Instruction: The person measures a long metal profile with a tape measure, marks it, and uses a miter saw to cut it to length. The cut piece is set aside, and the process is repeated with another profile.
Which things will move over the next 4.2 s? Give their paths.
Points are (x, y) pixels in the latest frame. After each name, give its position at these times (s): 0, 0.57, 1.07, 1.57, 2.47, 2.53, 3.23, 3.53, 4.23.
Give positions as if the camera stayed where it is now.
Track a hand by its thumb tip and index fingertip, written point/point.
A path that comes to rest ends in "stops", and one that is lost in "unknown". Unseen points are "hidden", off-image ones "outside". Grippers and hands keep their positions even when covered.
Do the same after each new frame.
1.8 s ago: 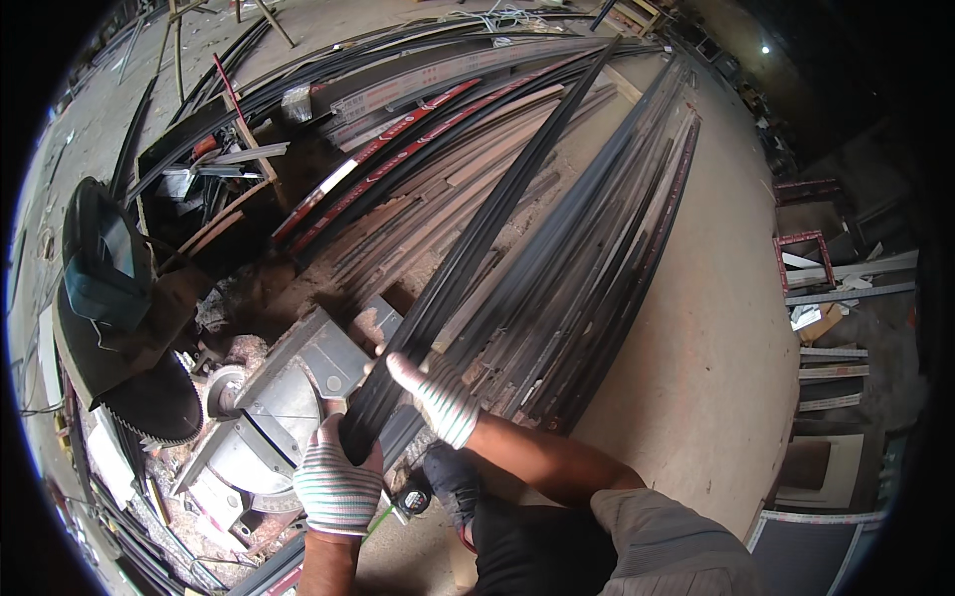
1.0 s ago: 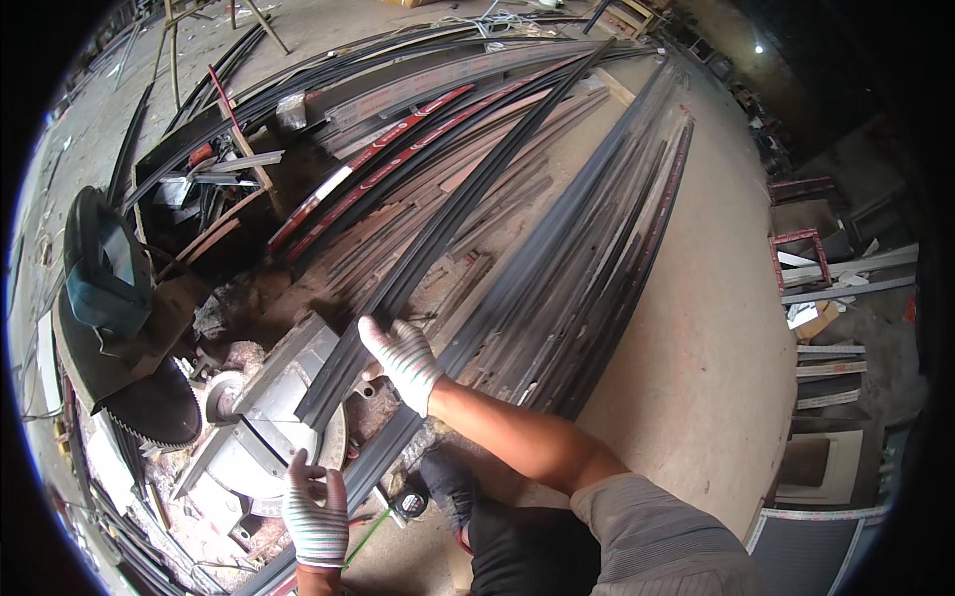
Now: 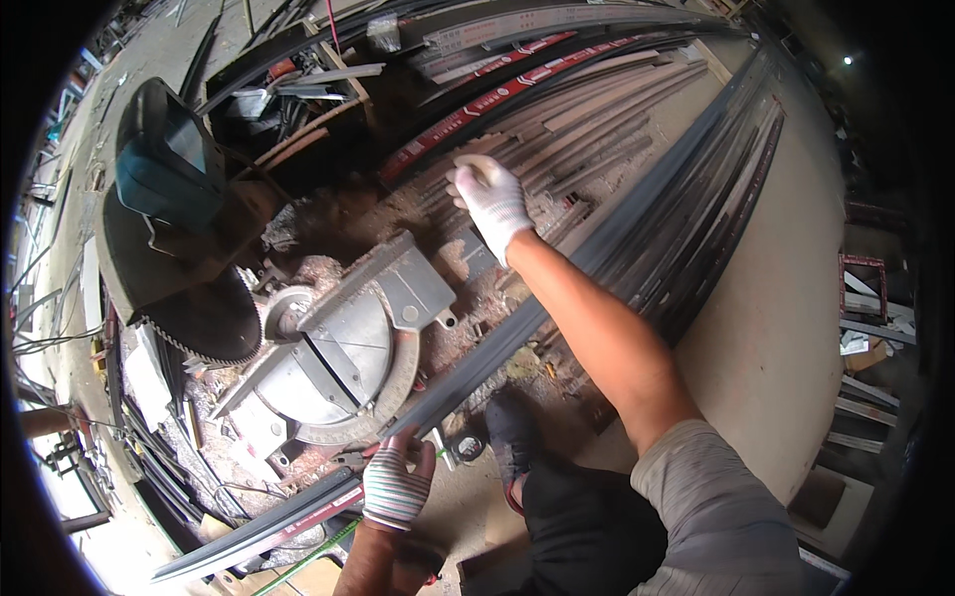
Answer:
long gray metal profile with red film: (575, 271) (575, 271) (545, 305) (573, 307) (497, 347) (481, 352) (469, 346) (467, 339) (509, 221)
left hand: (427, 449)/(415, 429) (424, 442)/(399, 405) (415, 447)/(394, 407) (405, 443)/(390, 420) (396, 422)/(401, 427) (400, 419)/(406, 426) (326, 427)/(383, 421) (344, 421)/(360, 426) (185, 460)/(196, 459)
right hand: (459, 171)/(458, 164) (553, 298)/(554, 307) (548, 294)/(551, 311) (555, 281)/(536, 291) (560, 251)/(542, 266) (565, 251)/(548, 263) (553, 239)/(548, 237) (540, 246)/(525, 248) (481, 247)/(468, 261)

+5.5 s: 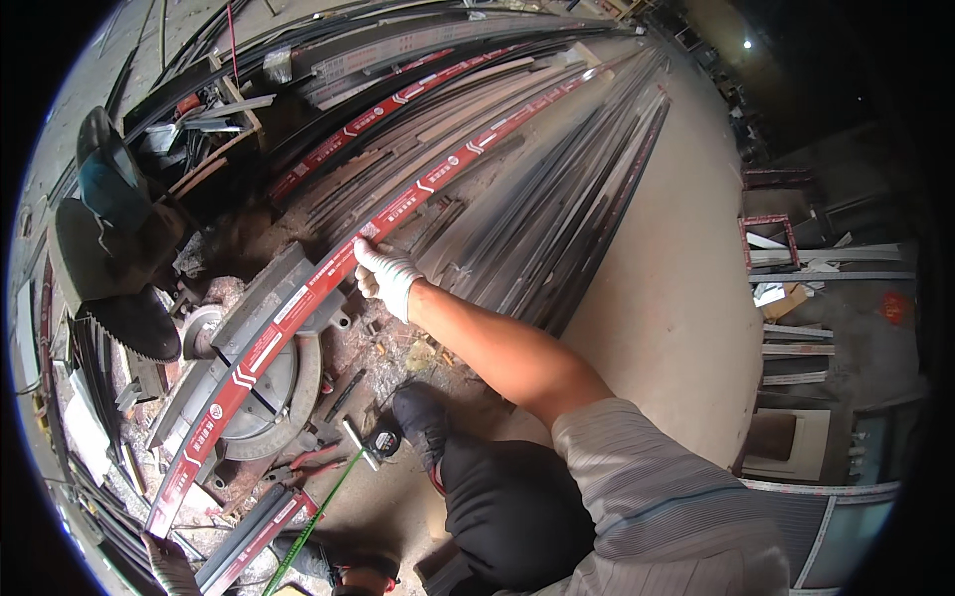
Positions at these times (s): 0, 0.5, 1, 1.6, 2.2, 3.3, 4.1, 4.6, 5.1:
long gray metal profile with red film: (373, 228) (337, 285) (247, 391) (232, 399) (205, 448) (202, 440) (187, 456) (185, 463) (206, 426)
tape measure with green blade: (384, 443) (384, 443) (384, 443) (365, 466) (412, 409) (409, 397) (389, 361) (374, 276) (379, 253)
left hand: (144, 530)/(153, 532) (168, 516)/(167, 508) (170, 509)/(180, 507) (167, 503)/(178, 505) (168, 506)/(181, 500) (162, 494)/(178, 488) (149, 511)/(158, 511) (208, 501)/(186, 483) (196, 496)/(182, 483)
right hand: (359, 239)/(363, 256) (336, 275)/(347, 290) (261, 362)/(270, 377) (345, 491)/(335, 480) (416, 438)/(384, 417) (389, 439)/(377, 434) (364, 403)/(354, 395) (351, 313)/(342, 308) (358, 279)/(350, 274)

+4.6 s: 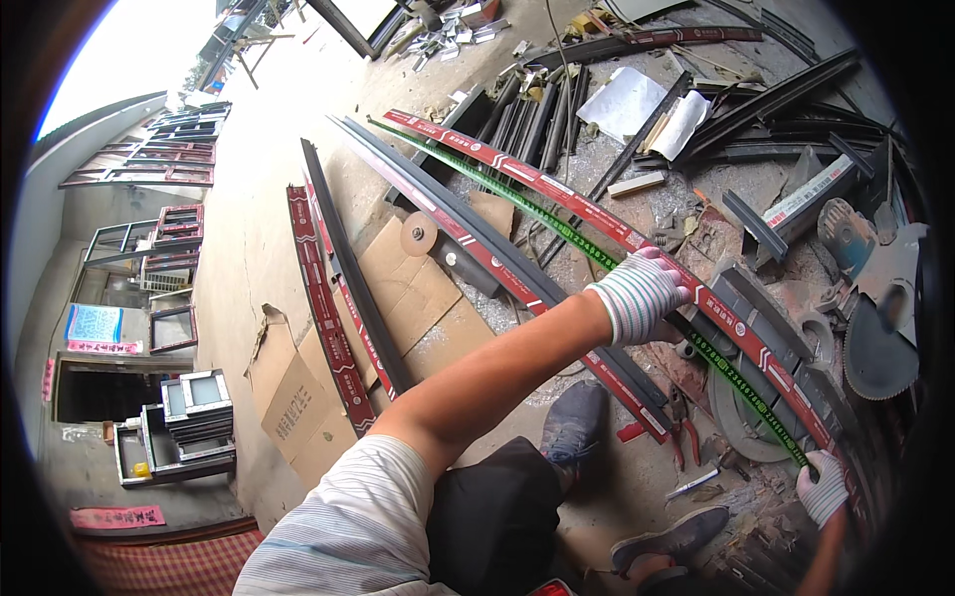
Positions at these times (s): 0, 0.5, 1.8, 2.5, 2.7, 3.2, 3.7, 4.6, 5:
long gray metal profile with red film: (719, 313) (720, 313) (774, 369) (772, 367) (771, 367) (753, 351) (753, 352) (762, 358) (759, 356)
tape measure with green blade: (813, 474) (821, 466) (822, 455) (819, 445) (816, 443) (793, 416) (789, 410) stops
left hand: (675, 335)/(684, 299) (664, 305)/(678, 289) (657, 285)/(682, 258) (650, 285)/(673, 258) (647, 279)/(671, 253) (601, 252)/(627, 229) (595, 247)/(628, 224) (742, 419)/(778, 390) (743, 424)/(782, 390)
right hand: (804, 474)/(808, 464) (817, 465)/(821, 456) (815, 449)/(815, 444) (813, 441)/(812, 445) (812, 436)/(811, 440) (790, 410)/(796, 416) stops

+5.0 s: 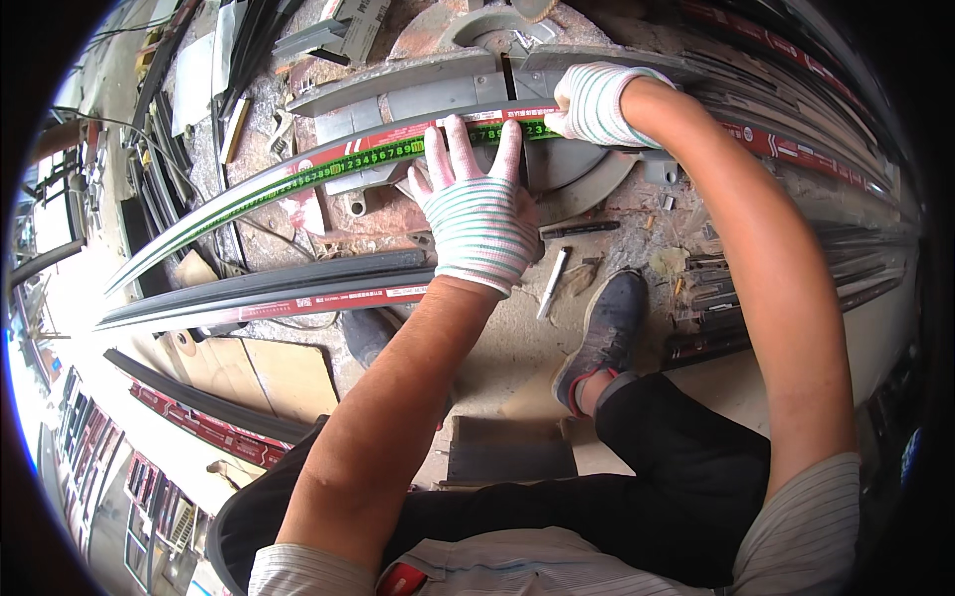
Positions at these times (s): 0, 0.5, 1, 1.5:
tape measure with green blade: (570, 122) (570, 126) (585, 117) (622, 123)
left hand: (514, 197)/(514, 123) (519, 191)/(515, 123) (520, 181)/(514, 118) (528, 182)/(515, 116)
right hand: (557, 126)/(583, 127) (553, 129)/(582, 122) (558, 98)/(585, 74) (557, 286)/(573, 284)

